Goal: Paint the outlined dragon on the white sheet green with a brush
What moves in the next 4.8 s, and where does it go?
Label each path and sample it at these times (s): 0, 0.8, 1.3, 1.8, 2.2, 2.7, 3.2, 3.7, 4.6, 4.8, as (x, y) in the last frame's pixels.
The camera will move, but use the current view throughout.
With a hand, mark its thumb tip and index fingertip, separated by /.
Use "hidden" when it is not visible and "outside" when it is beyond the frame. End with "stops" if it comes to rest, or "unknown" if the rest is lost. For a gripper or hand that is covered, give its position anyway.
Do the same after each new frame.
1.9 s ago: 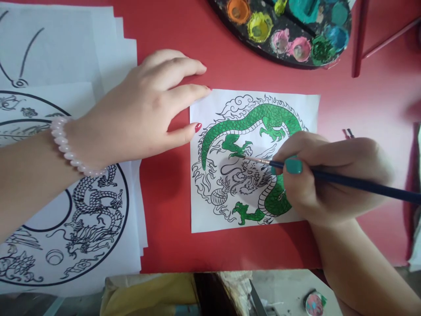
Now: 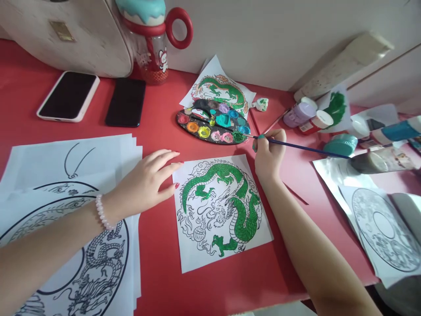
long dark blue paintbrush: (296, 147) (285, 148) (286, 149) (287, 166) (285, 199) (257, 206) (246, 204) (241, 207) (237, 209) (235, 208)
right hand: (261, 141)/(266, 140) (255, 142)/(259, 141) (254, 141)/(258, 142) (252, 154)/(250, 153) (225, 192)/(229, 198) (216, 201)/(219, 206) (214, 206)/(219, 206) (214, 205)/(217, 207) stops

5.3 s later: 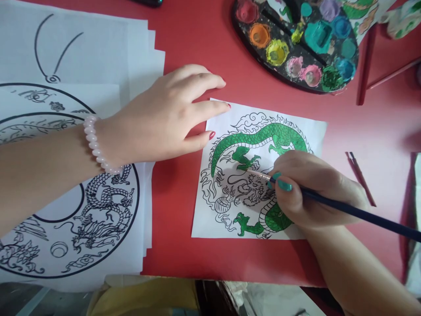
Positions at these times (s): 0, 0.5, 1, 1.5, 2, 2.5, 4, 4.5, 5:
long dark blue paintbrush: (337, 205) (339, 206) (340, 204) (340, 209) (339, 209) (339, 210) (346, 202) (344, 207) (349, 199)
left hand: (212, 132)/(227, 115) (211, 129)/(226, 111) (212, 130)/(225, 111) (211, 129)/(223, 109) stops
right hand: (270, 179)/(277, 194) (270, 180)/(281, 196) (270, 177)/(280, 194) (273, 180)/(284, 197) (270, 181)/(282, 197) (275, 181)/(285, 199) (271, 174)/(289, 189) (282, 177)/(288, 192) (300, 177)/(289, 179)

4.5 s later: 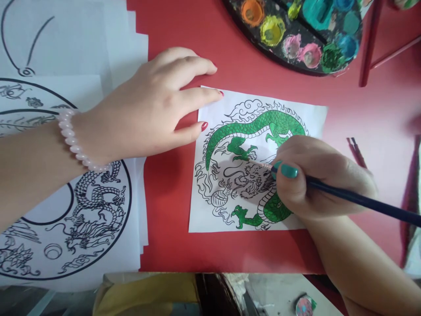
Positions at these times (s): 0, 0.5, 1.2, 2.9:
long dark blue paintbrush: (345, 195) (351, 185) (342, 184) hidden
right hand: (279, 166)/(286, 182) (298, 165)/(287, 168) (291, 159)/(278, 172) unknown

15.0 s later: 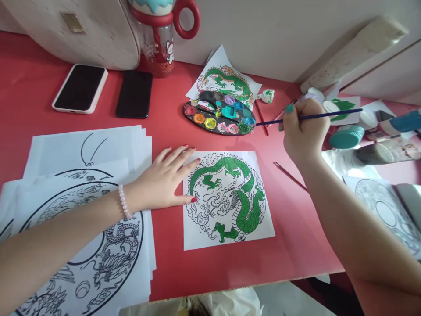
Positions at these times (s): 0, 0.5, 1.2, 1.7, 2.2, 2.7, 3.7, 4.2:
long dark blue paintbrush: (304, 118) (295, 117) (296, 114) (291, 114) (302, 106) (302, 102) (299, 106) (270, 158)
white sheet with partly green dragon outline: (226, 197) (226, 197) (226, 197) (226, 197) (226, 197) (223, 189) (218, 173) (219, 175)
right hand: (284, 111)/(289, 123) (281, 111)/(285, 121) (283, 108)/(288, 118) (278, 108)/(283, 118) (286, 101)/(291, 113) (287, 92)/(296, 112) (280, 98)/(286, 116) (253, 143)/(249, 150)

